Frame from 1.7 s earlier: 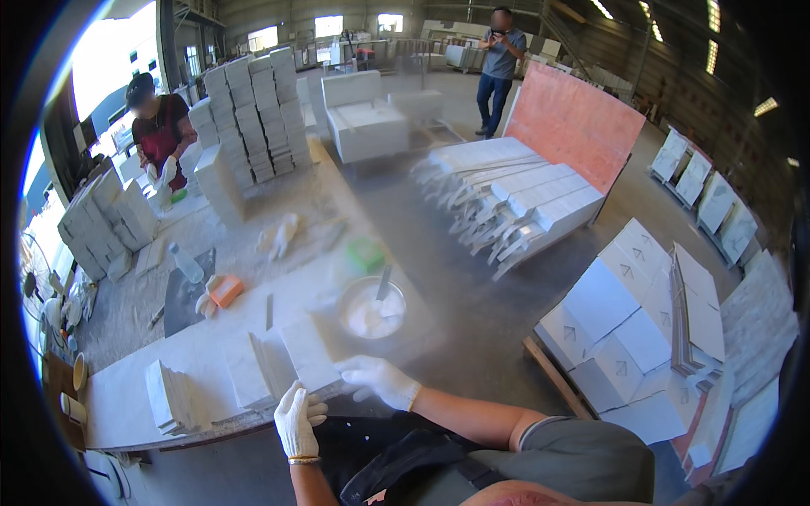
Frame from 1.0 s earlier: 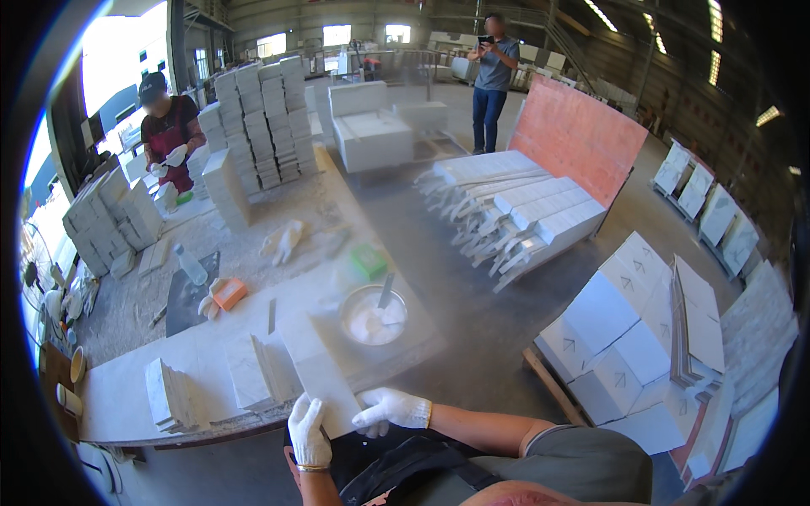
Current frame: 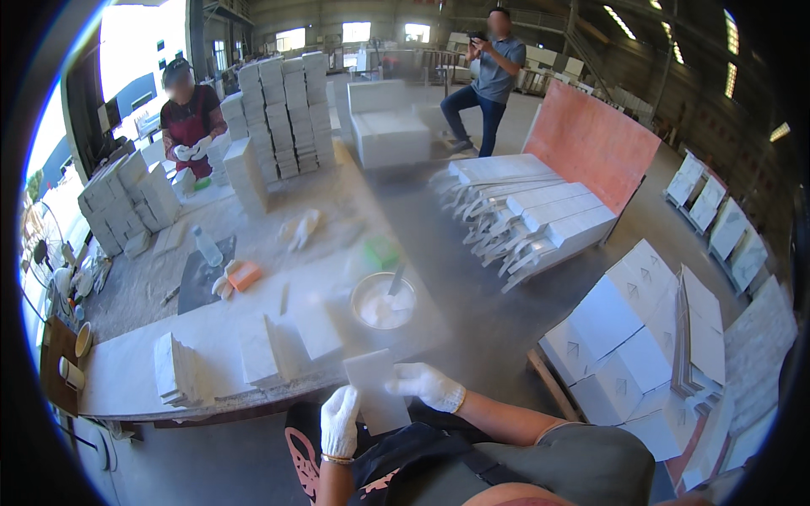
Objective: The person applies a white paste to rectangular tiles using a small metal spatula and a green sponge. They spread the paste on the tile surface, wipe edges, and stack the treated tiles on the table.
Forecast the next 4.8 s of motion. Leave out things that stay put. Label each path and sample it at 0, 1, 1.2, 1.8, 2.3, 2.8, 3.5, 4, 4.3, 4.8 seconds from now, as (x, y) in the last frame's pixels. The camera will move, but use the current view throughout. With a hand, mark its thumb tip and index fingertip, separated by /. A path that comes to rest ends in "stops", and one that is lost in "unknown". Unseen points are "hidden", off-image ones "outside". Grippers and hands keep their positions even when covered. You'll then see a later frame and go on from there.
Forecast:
white rectangular marble tile: (377, 391) (386, 393) (389, 386) (365, 405) (374, 404) (360, 400) (340, 392) (258, 339) (262, 339) (263, 346)
left hand: (353, 388)/(361, 390) (363, 406)/(366, 395) (383, 427)/(382, 410) (356, 414)/(360, 402) (371, 410)/(369, 397) (351, 413)/(351, 398) (307, 382)/(318, 380) (250, 338)/(252, 330) (251, 326)/(252, 320) (260, 329)/(241, 324)
right hand: (386, 386)/(374, 377) (396, 386)/(382, 380) (401, 375)/(387, 367) (374, 392)/(360, 388) (353, 362)/(349, 335) (385, 367)/(376, 358) (373, 410)/(358, 398) (381, 406)/(371, 398) (385, 402)/(375, 395) (383, 399)/(376, 393)

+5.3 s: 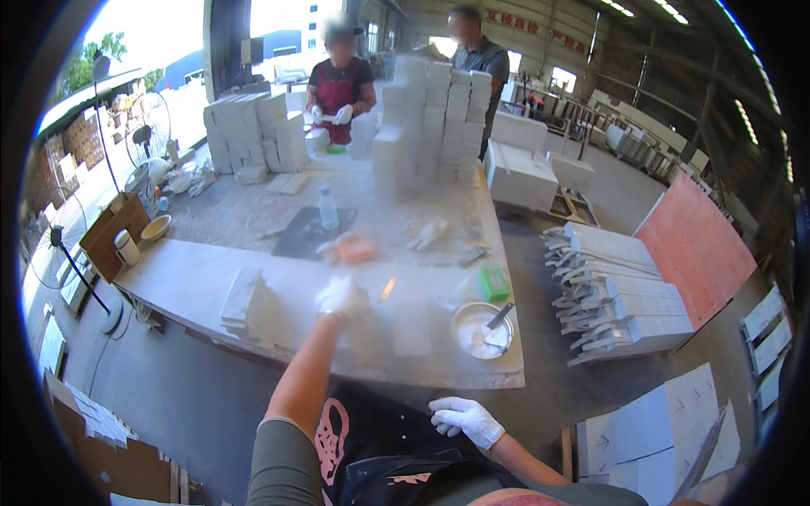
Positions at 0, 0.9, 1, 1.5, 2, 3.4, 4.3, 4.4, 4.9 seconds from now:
left hand: (370, 307)/(353, 285) (371, 302)/(363, 295) (370, 301)/(364, 294) (383, 323)/(373, 307) (426, 383)/(428, 381) (403, 363)/(409, 366) (382, 375)/(390, 376) (374, 370)/(382, 371) (338, 375)/(345, 372)
right hand: (437, 413)/(431, 406) (427, 378)/(424, 380) (428, 377)/(426, 382) (432, 383)/(428, 381) (424, 381)/(424, 366) (399, 379)/(394, 381) (385, 372)/(377, 359) (379, 375)/(371, 360) (348, 379)/(341, 361)

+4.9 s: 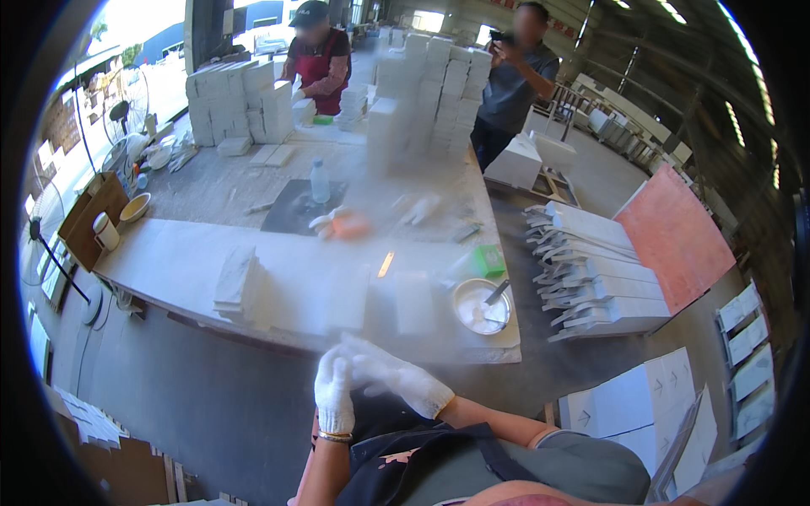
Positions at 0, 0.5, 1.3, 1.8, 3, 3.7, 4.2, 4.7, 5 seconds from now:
left hand: (344, 357)/(350, 353) (283, 379)/(296, 382) (280, 334)/(290, 341) (346, 366)/(339, 353) (189, 403)/(171, 386) (203, 389)/(185, 369) (223, 334)/(208, 321) (222, 335)/(206, 322) (212, 354)/(194, 338)
right hand: (361, 362)/(348, 342) (299, 393)/(285, 372) (311, 376)/(305, 356) (350, 368)/(332, 367) unknown

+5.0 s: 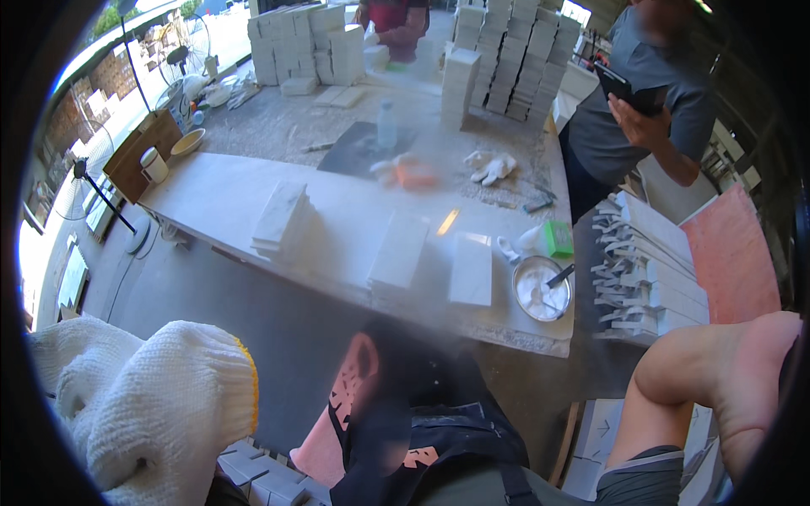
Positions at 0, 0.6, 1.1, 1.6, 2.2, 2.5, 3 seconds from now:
left hand: (221, 297)/(206, 276) (359, 318)/(361, 309) (385, 319)/(386, 315) (454, 384)/(433, 382) (437, 384)/(424, 379) (450, 372)/(437, 374) (469, 395)/(465, 390)

